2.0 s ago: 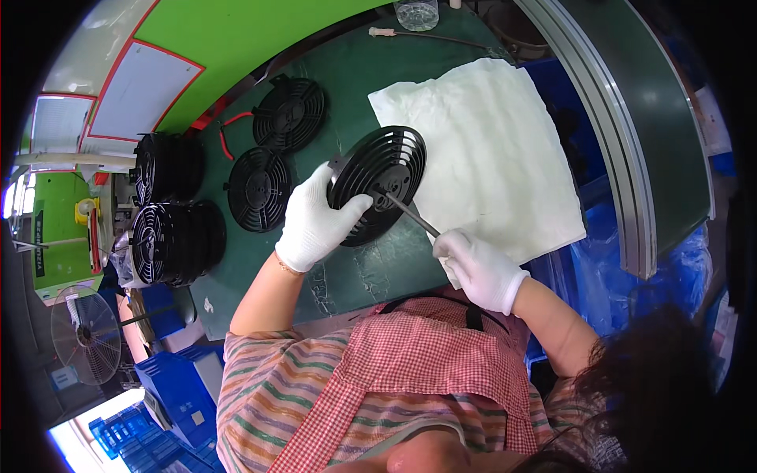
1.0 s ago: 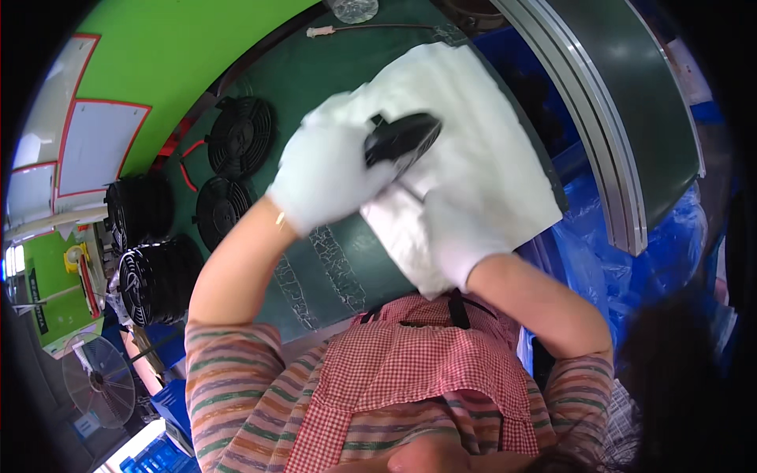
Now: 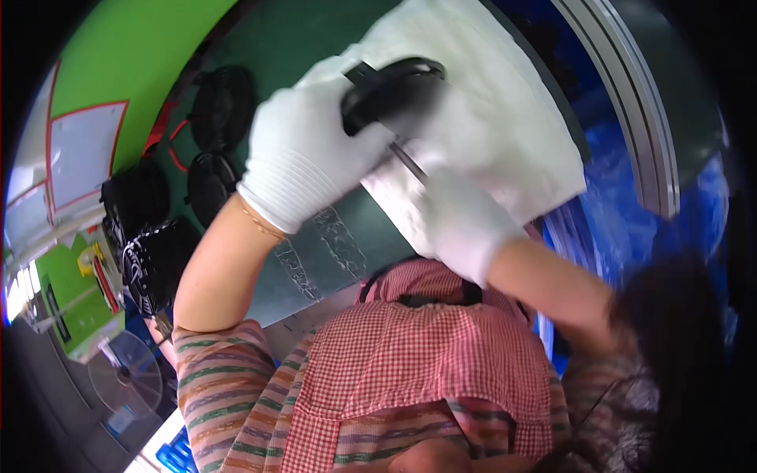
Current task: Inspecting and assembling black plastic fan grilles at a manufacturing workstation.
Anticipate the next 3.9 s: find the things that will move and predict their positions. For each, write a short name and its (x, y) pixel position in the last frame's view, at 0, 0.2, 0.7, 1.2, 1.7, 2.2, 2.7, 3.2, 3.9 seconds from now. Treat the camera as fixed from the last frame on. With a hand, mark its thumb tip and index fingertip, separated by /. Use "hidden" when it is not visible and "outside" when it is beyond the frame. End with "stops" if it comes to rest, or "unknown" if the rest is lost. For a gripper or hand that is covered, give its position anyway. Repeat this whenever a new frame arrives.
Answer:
black round plastic fan grille: (390, 98) (389, 98) (375, 115) (378, 115) (356, 118) (373, 119) (406, 129) (428, 119) (426, 144)
metal file with white wrapped handle: (423, 180) (430, 188) (432, 187) (429, 175) (471, 224) (477, 176) (435, 146) (444, 151) (458, 160)
left hand: (385, 125)/(364, 96) (381, 127)/(360, 96) (370, 114)/(339, 99) (374, 114)/(342, 100) (343, 132)/(320, 118) (331, 133)/(355, 122) (375, 153)/(378, 139) (422, 129)/(421, 123) (398, 148)/(403, 142)
right hand: (416, 226)/(423, 213) (429, 202)/(444, 200) (427, 209)/(440, 203) (429, 189)/(437, 188) (461, 247)/(476, 248) (478, 188)/(489, 188) (450, 163)/(462, 162) (432, 127)/(434, 127) (487, 180)/(489, 166)

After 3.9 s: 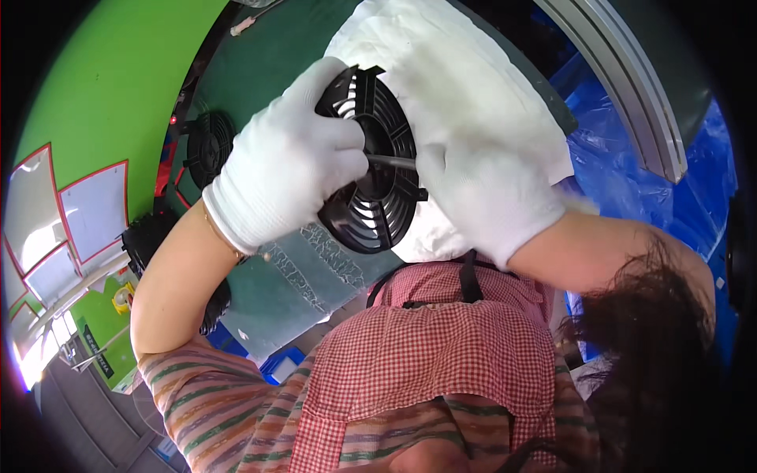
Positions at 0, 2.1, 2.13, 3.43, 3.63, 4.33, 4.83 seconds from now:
black round plastic fan grille: (368, 161) (301, 151) (315, 150) (392, 213) (384, 217) (398, 189) (398, 189)
metal file with white wrapped handle: (414, 164) (515, 167) (516, 160) (499, 151) (513, 145) (415, 220) (411, 204)
left hand: (340, 172)/(345, 165) (290, 197)/(289, 177) (293, 193)/(295, 172) (354, 253)/(367, 244) (352, 264)/(373, 248) (383, 232)/(387, 217) (380, 233)/(388, 214)
right hand: (448, 178)/(450, 162) (514, 182)/(515, 154) (516, 182)/(518, 153) (483, 195)/(449, 166) (499, 183)/(484, 143) (421, 210)/(402, 192) (413, 199)/(409, 194)

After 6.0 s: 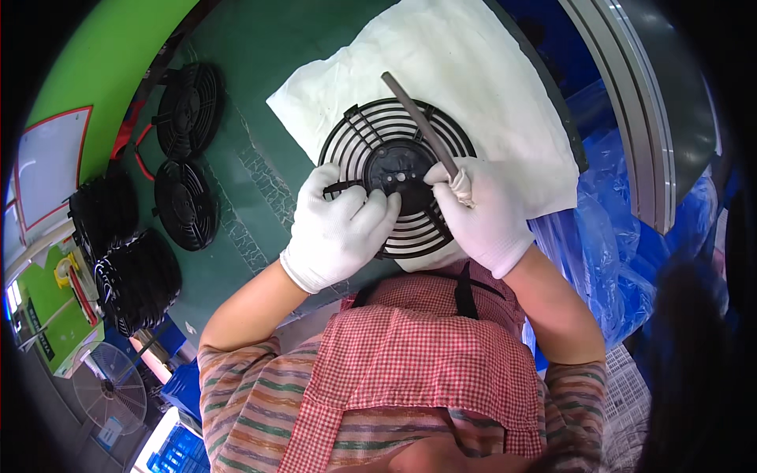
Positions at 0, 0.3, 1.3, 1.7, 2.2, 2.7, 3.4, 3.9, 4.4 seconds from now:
black round plastic fan grille: (400, 176) (399, 178) (300, 199) (186, 347) (188, 355) (190, 332) stops
black round plastic fan grille: (186, 203) (186, 203) (186, 203) (186, 203) (186, 203) (186, 203) (179, 203) (421, 203) (407, 99)
metal file with white wrapped handle: (457, 177) (421, 180) (505, 150) (458, 128) (468, 133) (475, 151) (509, 181) (528, 190) (472, 200)
left hand: (373, 218)/(390, 200) (376, 219)/(392, 200) (314, 187)/(312, 135) (237, 333)/(224, 337) (226, 349)/(213, 349) (214, 313)/(200, 308) (219, 216)/(199, 206) (387, 272)/(405, 270) (383, 116)/(362, 99)
right hand: (439, 182)/(435, 178) (428, 185)/(419, 178) (489, 166)/(484, 132) (429, 146)/(422, 130) (449, 149)/(442, 139) (452, 164)/(445, 154) (486, 188)/(477, 175) (503, 193)/(487, 186) (472, 212)/(477, 211)

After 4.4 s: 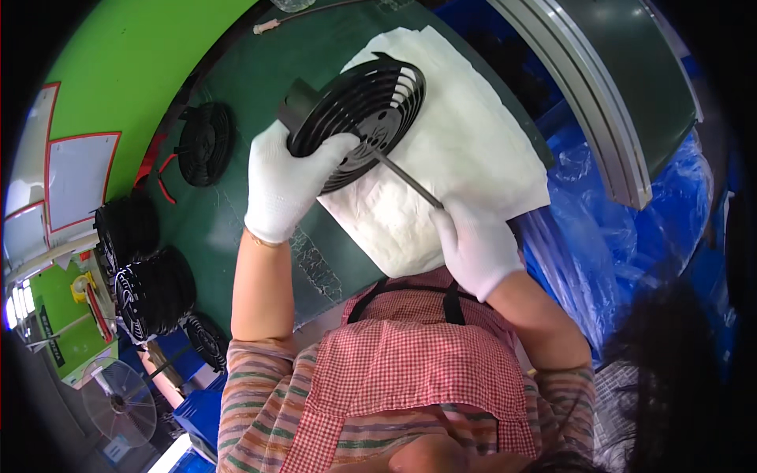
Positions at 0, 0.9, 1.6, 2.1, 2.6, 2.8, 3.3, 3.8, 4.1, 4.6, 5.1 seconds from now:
black round plastic fan grille: (361, 125) (400, 70) (360, 89) (367, 87) (347, 76) (359, 69) (350, 70) (372, 79) (369, 84) (383, 84) (419, 93)
metal file with white wrapped handle: (441, 208) (429, 133) (408, 120) (410, 102) (389, 101) (395, 87) (415, 49) (411, 101) (425, 138) (402, 108) (443, 126)
left hand: (347, 141)/(333, 130) (389, 96)/(359, 84) (382, 69)/(338, 63) (413, 47)/(390, 38) (357, 56)/(316, 44) (360, 49)/(317, 36) (373, 47)/(329, 28) (382, 68)/(334, 48) (381, 72)/(332, 55) (390, 71)/(345, 51) (424, 78)/(389, 53)
right hand: (441, 217)/(449, 218) (424, 143)/(439, 153) (422, 135)/(437, 141) (406, 106)/(433, 128) (397, 123)/(414, 158) (394, 121)/(407, 154) (425, 88)/(437, 84) (419, 141)/(438, 165) (438, 174)/(449, 204) (413, 134)/(417, 168) (432, 158)/(441, 173)

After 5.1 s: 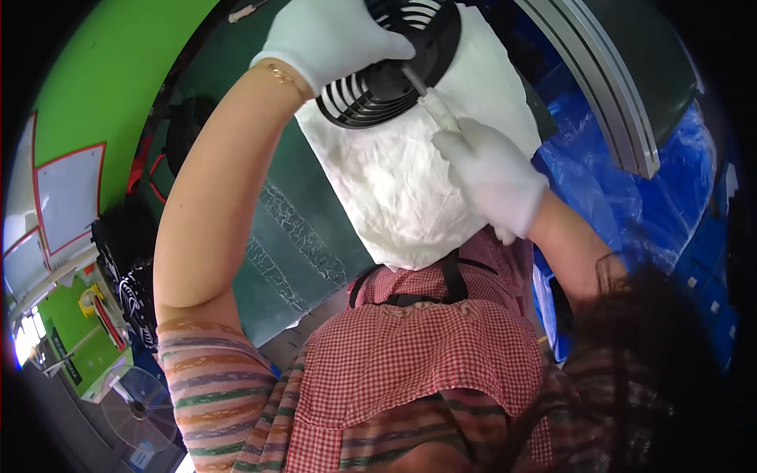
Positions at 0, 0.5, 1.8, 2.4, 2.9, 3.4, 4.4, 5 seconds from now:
black round plastic fan grille: (390, 61) (349, 61) (333, 50) (342, 50) (343, 45) (330, 36) (341, 45) (341, 45)
metal file with white wrapped handle: (425, 93) (412, 112) (362, 69) (422, 102) (416, 89) (432, 74) (382, 76) (401, 102)
left hand: (396, 45)/(356, 25) (354, 46)/(311, 40) (343, 43)/(302, 36) (351, 39)/(313, 28) (346, 37)/(311, 29) (335, 32)/(293, 36) (343, 46)/(296, 40) (338, 54)/(306, 45)
right hand: (416, 129)/(429, 143) (422, 130)/(442, 179) (367, 84)/(384, 117) (421, 118)/(434, 123) (433, 95)/(437, 133) (441, 119)/(442, 162) (411, 101)/(420, 152) (396, 109)/(411, 158)

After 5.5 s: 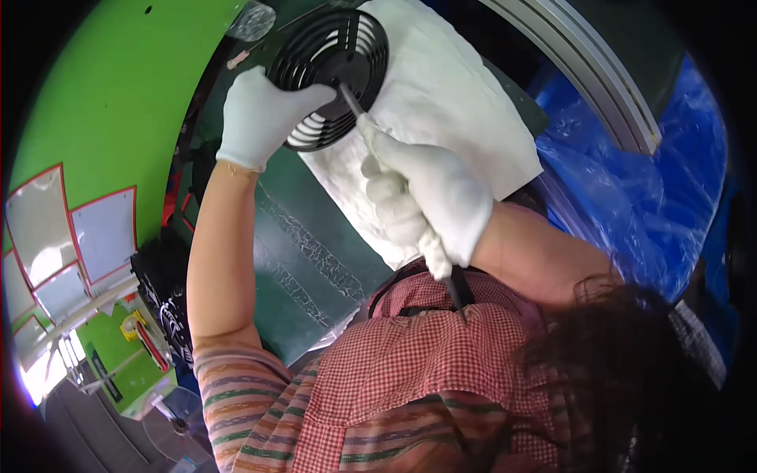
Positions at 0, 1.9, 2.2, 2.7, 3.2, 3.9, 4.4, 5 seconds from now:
black round plastic fan grille: (328, 79) (314, 69) (311, 79) (317, 144) (367, 229) (365, 238) (362, 218) (355, 213)
metal file with white wrapped handle: (361, 116) (350, 82) (358, 108) (497, 194) (470, 153) (462, 159) (373, 199) (396, 138)
left hand: (323, 92)/(300, 84) (305, 78)/(295, 61) (305, 88)/(294, 72) (288, 195)/(279, 182) (327, 265)/(323, 264) (327, 284)/(340, 268) (347, 255)/(355, 238) (338, 252)/(346, 232)
right hand: (365, 132)/(382, 176) (390, 102)/(393, 84) (364, 116)/(377, 157) (496, 224)/(495, 237) (454, 221)/(452, 190) (460, 212)/(460, 177) (386, 217)/(378, 212) (401, 194)/(392, 197)

